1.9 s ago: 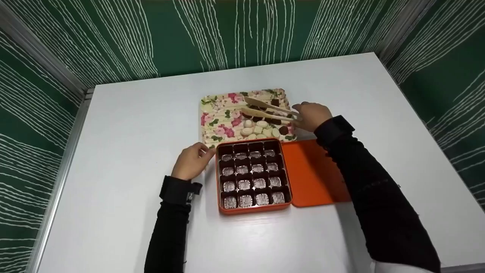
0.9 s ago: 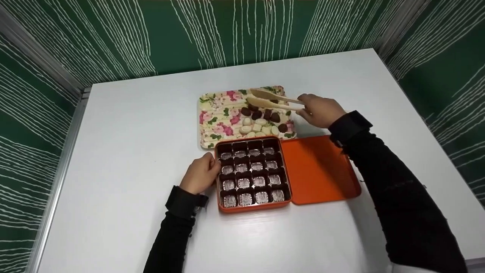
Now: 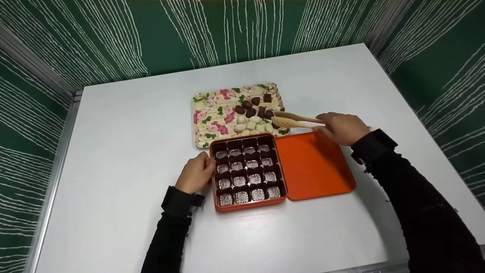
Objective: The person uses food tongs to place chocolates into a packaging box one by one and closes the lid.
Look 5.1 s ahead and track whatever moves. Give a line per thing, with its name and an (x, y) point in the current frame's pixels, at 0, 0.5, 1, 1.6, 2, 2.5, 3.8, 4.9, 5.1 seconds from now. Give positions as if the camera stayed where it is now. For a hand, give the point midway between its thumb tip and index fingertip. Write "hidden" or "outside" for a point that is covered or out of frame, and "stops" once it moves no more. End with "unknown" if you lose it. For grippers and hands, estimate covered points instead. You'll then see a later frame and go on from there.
wooden food tongs: (314, 123) (310, 123) (308, 123) (303, 123) (305, 123) (303, 121) (258, 144) stops
right hand: (326, 124) (322, 124) (320, 123) (316, 122) (317, 123) (315, 121) (267, 141) (262, 139) (262, 139)

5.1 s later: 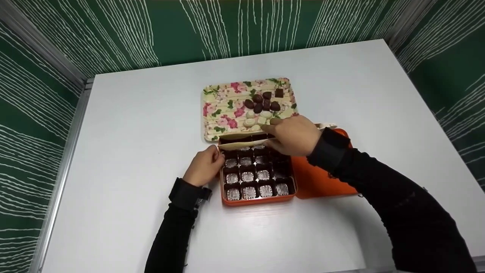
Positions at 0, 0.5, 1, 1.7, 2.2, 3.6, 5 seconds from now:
wooden food tongs: (265, 138) (302, 112) (320, 117) (309, 112) (306, 120) (282, 138) (309, 102)
rounded dark chocolate: (275, 106) (275, 106) (275, 106) (269, 109) (264, 111) hidden (244, 146)
right hand: (273, 135) (309, 113) (331, 116) (319, 112) (316, 119) (290, 136) (321, 101)

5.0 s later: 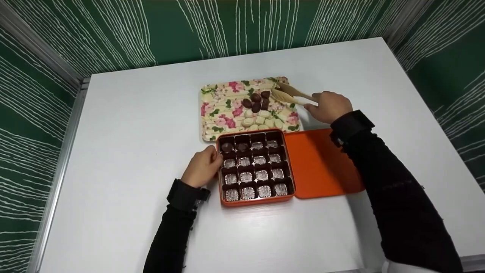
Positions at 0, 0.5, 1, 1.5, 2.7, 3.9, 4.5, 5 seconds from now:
wooden food tongs: (308, 101) (308, 102) (307, 104) (310, 121) (299, 125) (301, 106) (305, 107) (310, 109)
square dark chocolate: hidden hidden hidden (266, 114) hidden (258, 145) stops
right hand: (319, 101) (319, 103) (319, 106) (320, 121) (304, 126) (312, 105) (317, 110) (319, 110)

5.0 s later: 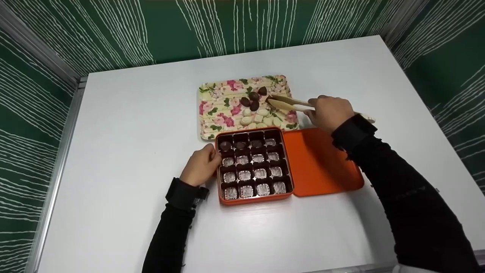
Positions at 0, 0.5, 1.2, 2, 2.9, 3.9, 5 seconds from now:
wooden food tongs: (308, 107) (315, 111) (322, 137) (304, 126) (310, 109) (293, 95) (279, 132)
rectangular dark chocolate: (271, 99) (271, 101) (270, 132) hidden (271, 141) stops
heart-shaped dark chocolate: (262, 91) (262, 91) (262, 91) (262, 91) (262, 91) hidden (238, 130)
right hand: (317, 108) (325, 113) (329, 139) (323, 129) (320, 110) (304, 96) (289, 130)

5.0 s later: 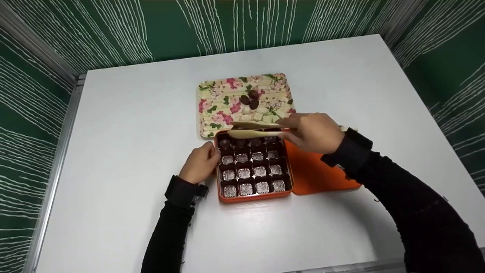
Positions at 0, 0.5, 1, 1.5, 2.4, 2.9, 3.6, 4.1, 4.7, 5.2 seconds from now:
wooden food tongs: (279, 130) (269, 145) (266, 147) (265, 145) (289, 94) (286, 96) (287, 97) (295, 109) (285, 145) (282, 144)
heart-shaped dark chocolate: (237, 128) hidden hidden hidden (227, 160) stops
domed dark chocolate: (253, 94) (253, 94) (253, 94) (253, 94) (253, 94) hidden hidden hidden (241, 150) (241, 152)
right hand: (289, 128) (277, 145) (272, 147) (271, 145) (301, 95) (298, 96) (298, 96) (304, 109) (293, 145) (288, 145)

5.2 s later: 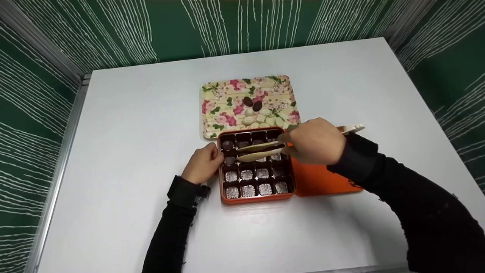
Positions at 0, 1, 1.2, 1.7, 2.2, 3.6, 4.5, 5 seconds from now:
wooden food tongs: (285, 146) (284, 141) (284, 141) (278, 118) (275, 103) (310, 147) (305, 143) (304, 97)
oval dark chocolate: (248, 102) (248, 102) (248, 102) (248, 102) hidden (261, 151) (261, 158) (261, 158)
right hand: (291, 147) (290, 143) (291, 141) (285, 119) (288, 107) (315, 148) (308, 142) (313, 98)

